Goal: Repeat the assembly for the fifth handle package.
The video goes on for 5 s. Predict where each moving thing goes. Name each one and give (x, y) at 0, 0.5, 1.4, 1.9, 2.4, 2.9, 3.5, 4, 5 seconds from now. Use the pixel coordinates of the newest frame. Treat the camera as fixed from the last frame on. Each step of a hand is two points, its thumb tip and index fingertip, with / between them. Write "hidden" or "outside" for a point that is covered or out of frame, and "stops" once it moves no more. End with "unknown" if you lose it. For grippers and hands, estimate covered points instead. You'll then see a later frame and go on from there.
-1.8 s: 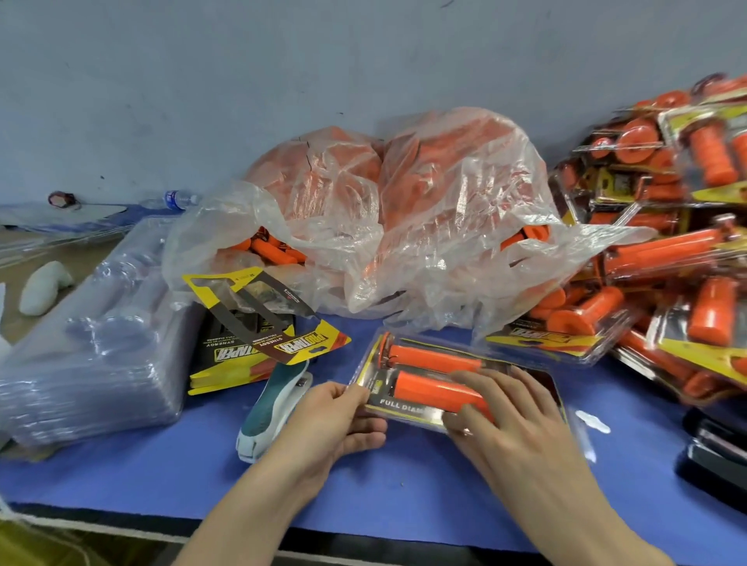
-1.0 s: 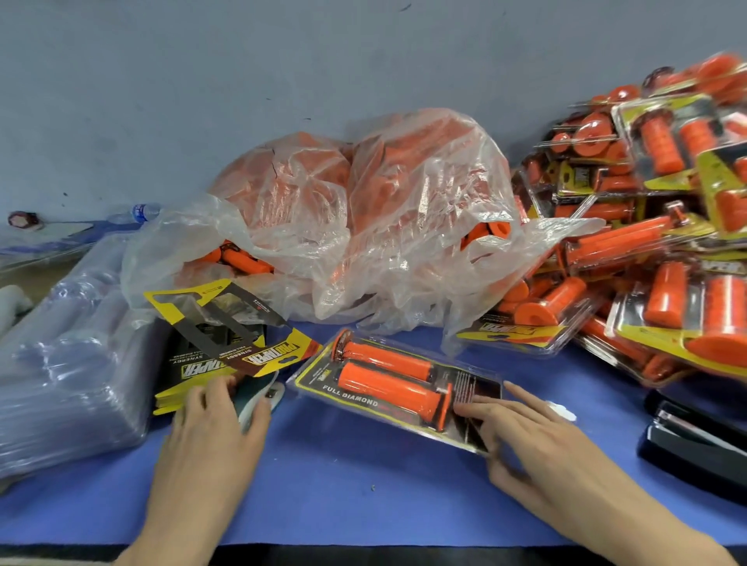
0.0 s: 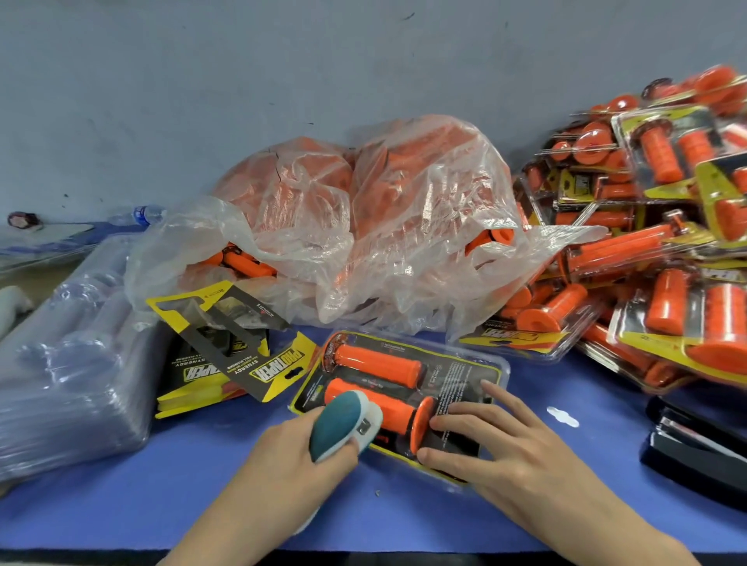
blister package of orange grips: (399, 399) (395, 396) (406, 394) (404, 392) (404, 393) (404, 387) (401, 395) (409, 383) (433, 379)
teal and white stapler: (333, 443) (335, 443) (357, 456) (398, 506) (425, 486) (427, 494) (343, 501) (307, 430) (266, 428)
left hand: (358, 434)/(361, 429) (367, 433)/(367, 424) (390, 422)/(385, 433) (417, 439)/(429, 522) (454, 424)/(472, 474) (457, 419)/(475, 490) (387, 446)/(377, 486) (352, 431)/(343, 390) (368, 352)/(405, 371)
right hand: (459, 452)/(423, 449) (488, 397)/(455, 381) (457, 422)/(458, 411) (462, 415)/(473, 438) (470, 408)/(467, 439) (442, 404)/(434, 457) (450, 425)/(438, 438) (449, 415)/(440, 410) (515, 357)/(482, 386)

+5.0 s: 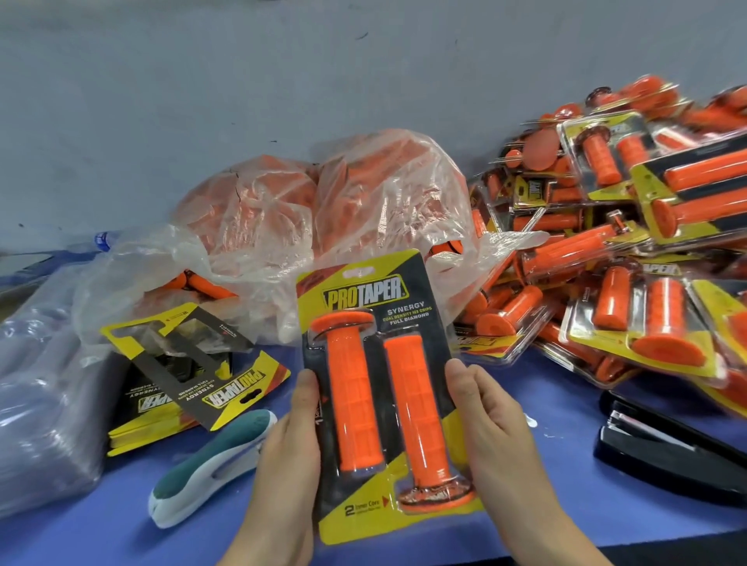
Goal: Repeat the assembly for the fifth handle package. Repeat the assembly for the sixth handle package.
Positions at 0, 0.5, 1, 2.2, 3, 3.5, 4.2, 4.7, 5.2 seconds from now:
blister package of orange grips: (383, 394) (475, 305) outside hidden hidden hidden hidden hidden hidden
clear plastic clamshell: hidden hidden hidden (34, 362) (34, 362) (34, 362) (0, 361) outside (15, 199)
left hand: (312, 373)/(359, 388) (404, 388)/(424, 378) (730, 23)/(681, 57) (87, 373)/(54, 358) (51, 437)/(53, 404) (44, 444)/(52, 407) (28, 435)/(19, 413) outside outside
right hand: (457, 367)/(435, 397) (580, 311)/(532, 331) (665, 309)/(619, 326) (250, 430)/(236, 427) (233, 441)/(220, 430) (59, 472)/(33, 438) (44, 448)/(19, 415) (13, 464)/outside (175, 145)/(174, 156)

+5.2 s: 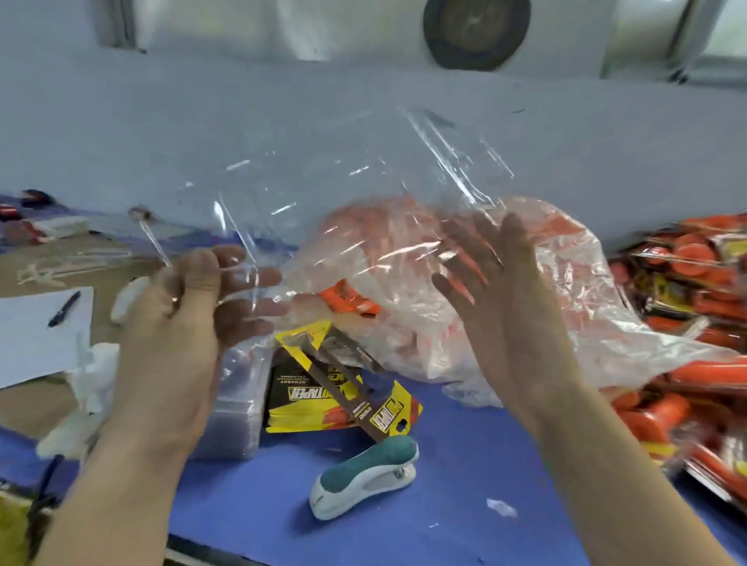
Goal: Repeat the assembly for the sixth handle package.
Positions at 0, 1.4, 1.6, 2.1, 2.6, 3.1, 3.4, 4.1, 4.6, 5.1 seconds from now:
clear plastic clamshell: (333, 216) (708, 559) outside (703, 552) (725, 554) stops
yellow and black backing card: (347, 380) (347, 380) (347, 380) (347, 380) (348, 376) (370, 315) (464, 328) (503, 417) (428, 389) (513, 402)
yellow and black backing card: hidden hidden hidden hidden hidden (318, 306) (395, 311) (432, 392) (373, 364) (408, 402)
left hand: (202, 252)/(242, 255) (443, 454)/(427, 410) (454, 467)/(434, 414) (473, 468)/(467, 444) (340, 400)/(353, 378) (350, 315)/(333, 339) (448, 334)/(451, 367) (455, 380)/(446, 428) (487, 389)/(469, 403) (529, 406)/(505, 454)
right hand: (507, 215)/(470, 214) (724, 561)/outside (565, 492)/(557, 461) (488, 488)/(480, 474) (496, 467)/(477, 449) (544, 434)/(525, 399) (593, 397)/(554, 372) (654, 432)/(592, 377) (564, 455)/(560, 393) (521, 426)/(514, 419)

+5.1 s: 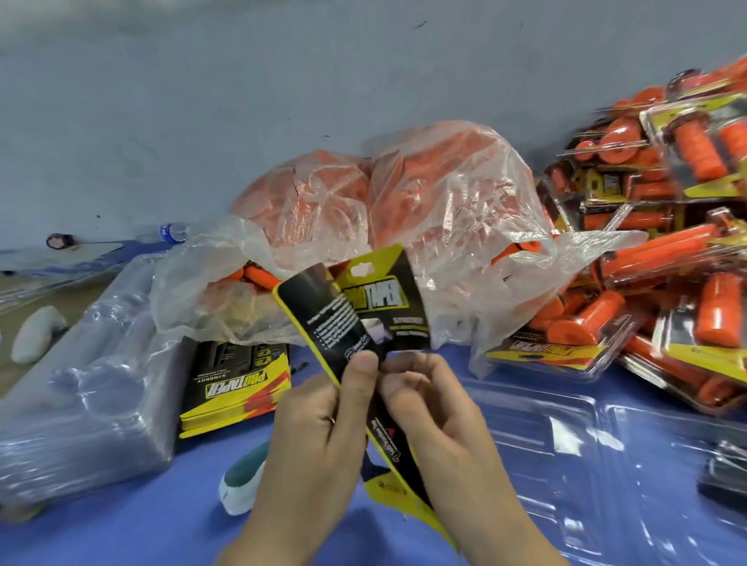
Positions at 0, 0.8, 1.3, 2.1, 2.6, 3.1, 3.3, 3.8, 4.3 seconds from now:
yellow and black backing card: (391, 350) hidden hidden (419, 373) (456, 436) (480, 453) (484, 461) (481, 465) (469, 454)
yellow and black backing card: (350, 368) (265, 342) (182, 343) (195, 381) stops
left hand: (360, 357)/(376, 410) (194, 314)/(223, 333) (113, 341)/(132, 355) (332, 331)/(351, 348) (362, 380)/(368, 390) (388, 402)/(380, 369) (393, 423)/(390, 402) (400, 419)/(396, 380) (484, 469)/(485, 435)

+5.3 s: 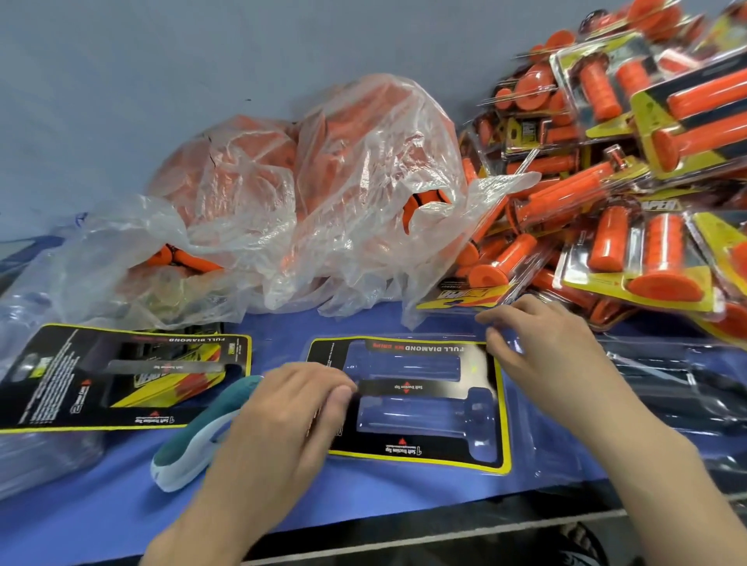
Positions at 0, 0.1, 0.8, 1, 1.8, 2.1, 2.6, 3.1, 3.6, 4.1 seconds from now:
orange rubber handle grip: hidden hidden hidden hidden hidden hidden hidden (426, 293) (385, 286) (394, 348)
left hand: (342, 389)/(351, 392) (285, 366)/(295, 375) (371, 260)/(386, 224) (417, 202)/(438, 200) (398, 242)/(387, 233) (389, 241)/(379, 240) (403, 205)/(382, 211) (482, 334)/(458, 255) (321, 289)/(333, 295) (343, 335)/(340, 356)
right hand: (491, 330)/(477, 320) (489, 324)/(474, 316) (459, 268)/(438, 262) (469, 258)/(448, 253) (494, 257)/(471, 253) (525, 254)/(501, 251) (521, 255)/(498, 249) (398, 313)/(388, 256) (360, 307)/(367, 264) (475, 311)/(464, 293)

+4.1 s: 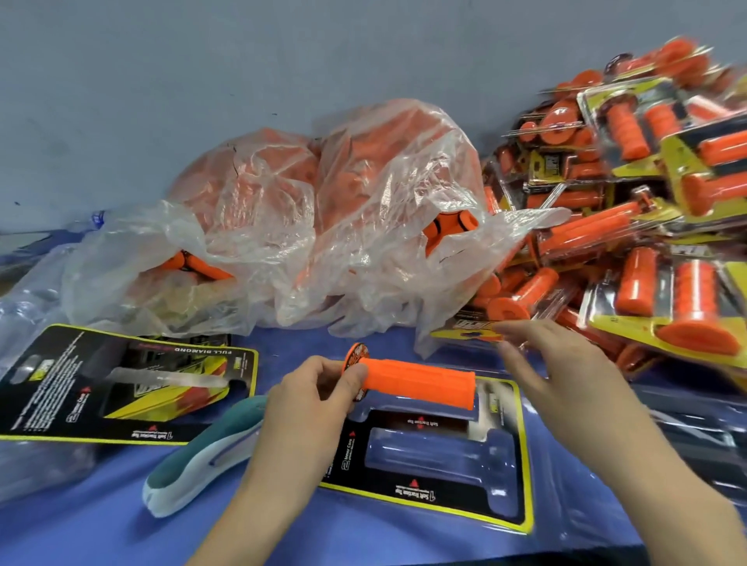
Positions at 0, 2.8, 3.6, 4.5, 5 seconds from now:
orange rubber handle grip: hidden (277, 350) (405, 365) (432, 446) (432, 446)
left hand: (360, 362)/(355, 384) (312, 416)/(335, 364) (368, 387)/(392, 341) (328, 381)/(343, 364) (301, 395)/(309, 373)
right hand: (500, 348)/(489, 327) (458, 303)/(427, 280) (480, 313)/(454, 284) (590, 491)/(559, 477) (583, 547)/(594, 492)

